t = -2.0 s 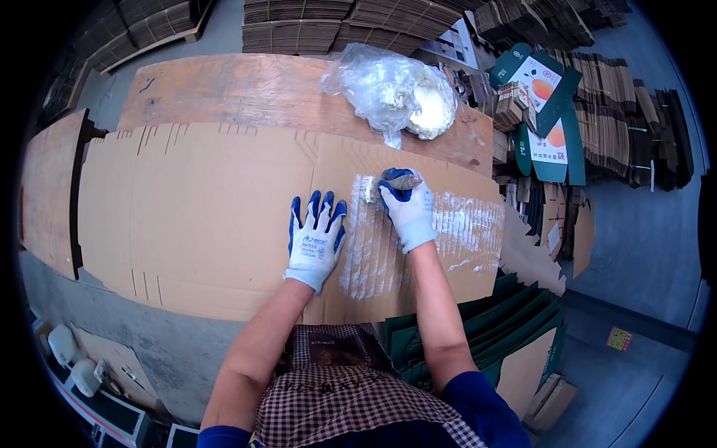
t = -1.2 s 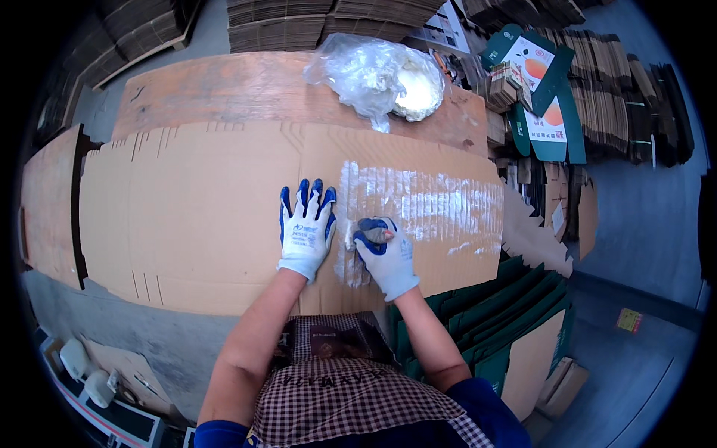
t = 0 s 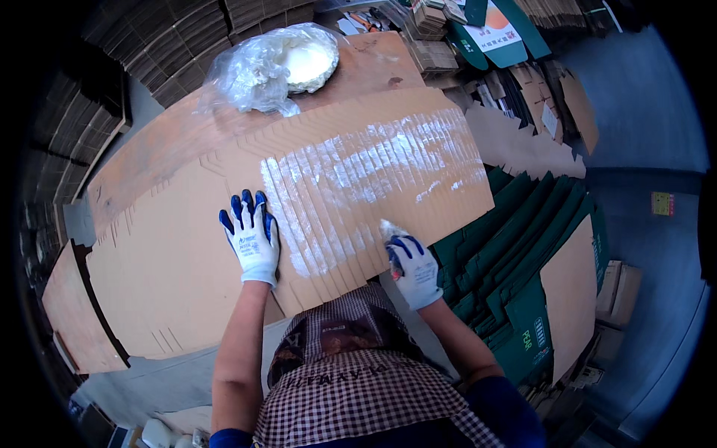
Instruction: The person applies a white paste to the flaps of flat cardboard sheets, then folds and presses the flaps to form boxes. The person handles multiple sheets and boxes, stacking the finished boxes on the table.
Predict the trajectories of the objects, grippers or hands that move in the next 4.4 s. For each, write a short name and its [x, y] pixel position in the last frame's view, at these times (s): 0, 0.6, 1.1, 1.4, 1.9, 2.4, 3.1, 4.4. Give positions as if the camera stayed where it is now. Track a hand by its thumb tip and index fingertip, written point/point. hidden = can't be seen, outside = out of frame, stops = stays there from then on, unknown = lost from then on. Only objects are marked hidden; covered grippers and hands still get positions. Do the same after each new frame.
paste brush: [392, 241] [416, 231] [353, 250] [359, 224] [341, 206] [342, 177] [350, 165] [360, 135]
right hand: [390, 269]/[387, 246] [416, 247]/[413, 230] [354, 276]/[343, 258] [358, 249]/[353, 227] [344, 231]/[336, 209] [347, 207]/[340, 183] [336, 169]/[353, 155] [346, 134]/[368, 127]

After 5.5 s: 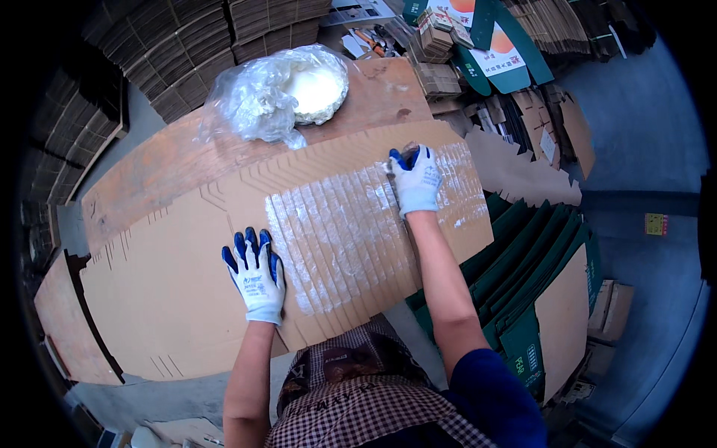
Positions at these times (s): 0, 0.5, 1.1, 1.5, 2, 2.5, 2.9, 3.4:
paste brush: [401, 160] [362, 170] [409, 193] [434, 188] [406, 192] [417, 165] [415, 157] [406, 162]
right hand: [385, 158]/[407, 150] [353, 169]/[371, 162] [401, 212]/[406, 189] [427, 200]/[431, 182] [408, 207]/[410, 187] [411, 169]/[428, 162] [410, 159]/[426, 154] [395, 163]/[415, 157]

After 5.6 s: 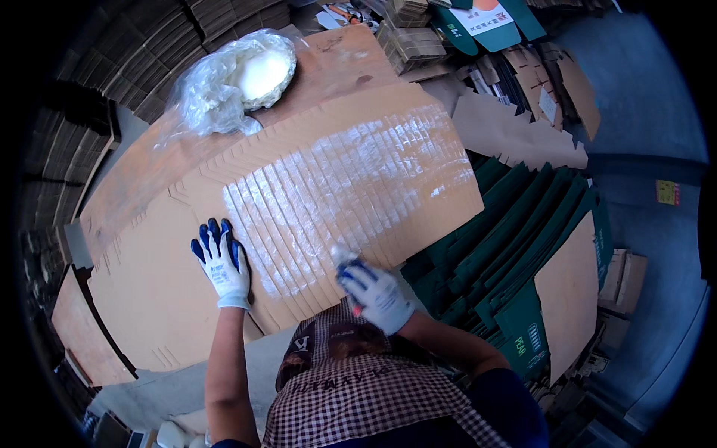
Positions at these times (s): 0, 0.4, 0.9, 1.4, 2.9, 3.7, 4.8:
paste brush: [346, 270] [325, 286] [475, 210] [415, 224] [413, 206] [410, 163] [417, 145]
left hand: [233, 246]/[224, 222] [234, 243]/[224, 220] [229, 247]/[212, 225] [405, 287]/[410, 270] [416, 275]/[421, 255] [418, 276]/[423, 253] unknown
right hand: [355, 295]/[342, 276] [334, 314]/[318, 301] [470, 212]/[479, 205] [407, 234]/[421, 214] [420, 225]/[413, 205] [411, 188]/[406, 171] [420, 166]/[414, 146]

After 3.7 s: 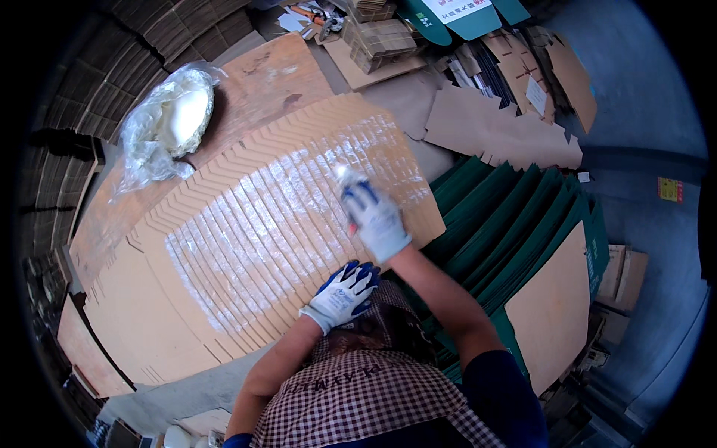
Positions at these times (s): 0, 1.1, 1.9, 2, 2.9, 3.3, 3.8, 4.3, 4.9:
paste brush: [348, 190] [357, 168] [345, 130] [334, 133] [437, 201] [444, 205] [451, 194] [458, 175] [461, 196]
right hand: [352, 218]/[344, 200] [361, 191]/[352, 170] [330, 130]/[351, 126] [320, 138]/[340, 129] [432, 204]/[447, 194] [436, 203]/[451, 195] [443, 195]/[458, 187] [454, 178]/[467, 173] [460, 202]/[466, 192]

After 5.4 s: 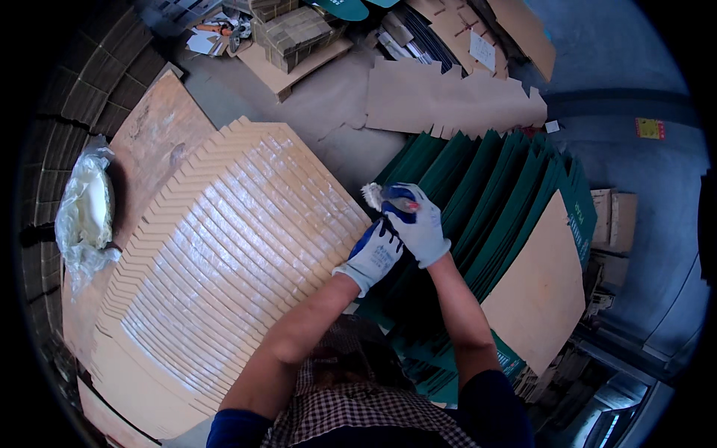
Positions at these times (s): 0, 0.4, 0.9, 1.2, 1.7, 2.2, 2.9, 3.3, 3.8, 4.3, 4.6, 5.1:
paste brush: [389, 200] [383, 196] [330, 223] [341, 180] [340, 165] [314, 159] [324, 117] [300, 167] [229, 205] [201, 204] [193, 210] [180, 220]
left hand: [395, 249]/[401, 233] [398, 248]/[404, 233] [400, 248]/[404, 231] [404, 249]/[407, 228] [405, 247]/[412, 236] [407, 252]/[413, 238] [405, 252]/[406, 242] [411, 260]/[416, 244] [200, 373]/[178, 359] [158, 364]/[146, 352] [161, 362]/[147, 353] [164, 359]/[148, 352]
right hand: [387, 214]/[395, 190] [379, 214]/[380, 188] [339, 249]/[324, 231] [343, 205]/[334, 182] [338, 178]/[343, 156] [311, 171]/[314, 146] [320, 126]/[336, 102] [294, 175]/[301, 154] [227, 215]/[228, 188] [196, 211]/[204, 192] [188, 214]/[196, 195] [173, 228]/[179, 209]

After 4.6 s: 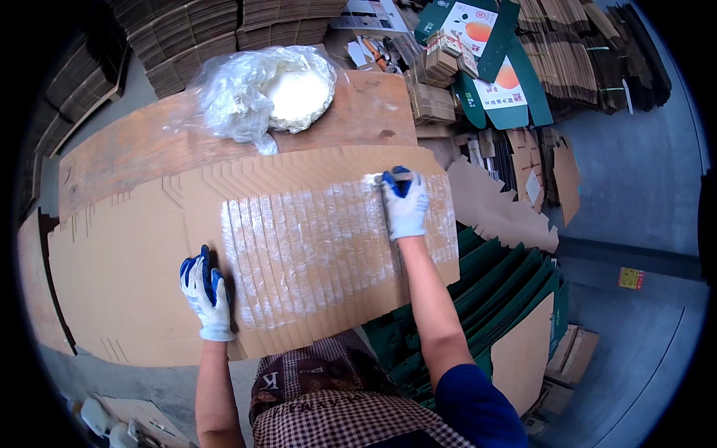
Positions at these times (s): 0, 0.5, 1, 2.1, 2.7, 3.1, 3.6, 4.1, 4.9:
paste brush: [388, 179] [381, 178] [343, 183] [363, 299] [346, 316] [394, 297] [388, 296] [402, 285] [374, 269]
right hand: [383, 179]/[398, 173] [370, 177]/[385, 171] [338, 184]/[352, 177] [359, 308]/[375, 292] [337, 323]/[352, 308] [385, 300]/[404, 289] [379, 302]/[397, 288] [393, 292]/[410, 278] [366, 281]/[378, 261]

